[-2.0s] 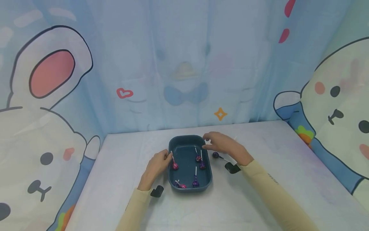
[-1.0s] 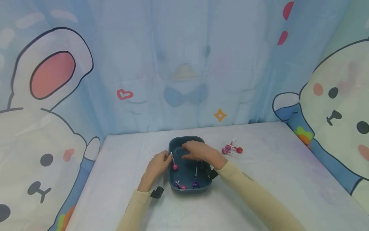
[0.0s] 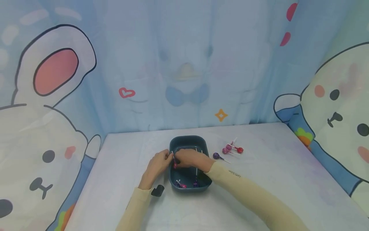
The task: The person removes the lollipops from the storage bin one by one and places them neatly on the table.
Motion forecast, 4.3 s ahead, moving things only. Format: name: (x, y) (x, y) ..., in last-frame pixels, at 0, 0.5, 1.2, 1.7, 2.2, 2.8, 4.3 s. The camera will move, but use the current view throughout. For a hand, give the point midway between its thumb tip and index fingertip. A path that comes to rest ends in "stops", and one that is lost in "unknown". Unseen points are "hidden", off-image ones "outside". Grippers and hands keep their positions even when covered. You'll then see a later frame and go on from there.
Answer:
pink lollipop: (175, 165) (175, 162) (180, 160) (188, 153) (199, 146) (214, 143) (215, 146)
right hand: (187, 164) (187, 165) (191, 162) (199, 156) (209, 149) (222, 146) (224, 150)

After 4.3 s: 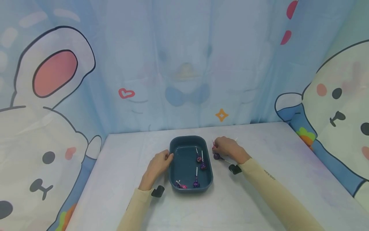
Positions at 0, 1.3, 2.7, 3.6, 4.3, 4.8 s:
right hand: (225, 150) (212, 143) (204, 156) (205, 157) (203, 151) (207, 148)

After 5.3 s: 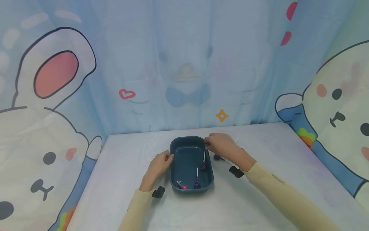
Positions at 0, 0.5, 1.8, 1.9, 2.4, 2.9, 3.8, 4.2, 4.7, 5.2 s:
pink and purple lollipop: (208, 144) (225, 142) (242, 142) stops
right hand: (216, 147) (233, 144) (249, 145) (249, 145) (248, 143) (244, 135) (218, 141) (206, 152) (202, 173) (205, 182)

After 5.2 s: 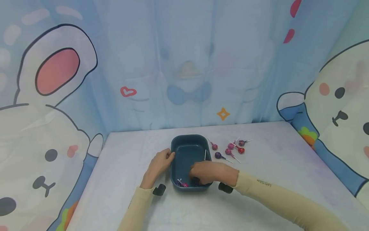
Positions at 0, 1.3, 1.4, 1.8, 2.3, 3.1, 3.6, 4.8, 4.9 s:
purple lollipop: hidden (194, 171) (194, 170) (195, 166) (201, 159) (216, 142) (221, 139) (220, 142) (220, 142)
right hand: (205, 181) (202, 173) (202, 172) (203, 168) (211, 160) (223, 144) (228, 142) stops

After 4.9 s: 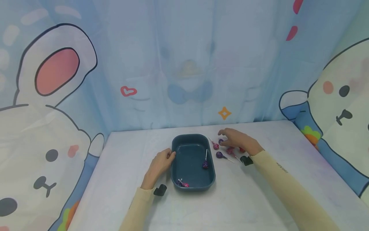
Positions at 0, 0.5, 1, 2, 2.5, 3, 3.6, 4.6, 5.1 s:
purple lollipop: (205, 165) (205, 165) (205, 165) hidden hidden hidden hidden (209, 146) (219, 144)
right hand: (228, 139) (220, 139) (211, 144) (210, 165) (210, 163) (211, 162) (209, 159) (217, 147) (227, 147)

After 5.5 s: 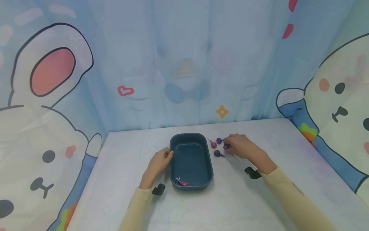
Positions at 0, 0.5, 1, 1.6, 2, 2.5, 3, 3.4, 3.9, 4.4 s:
purple lollipop: (227, 146) (238, 151) (245, 155) stops
right hand: (234, 147) (245, 152) (251, 156) (250, 154) (248, 145) (236, 143) (221, 143) (212, 147) (201, 158) (197, 174)

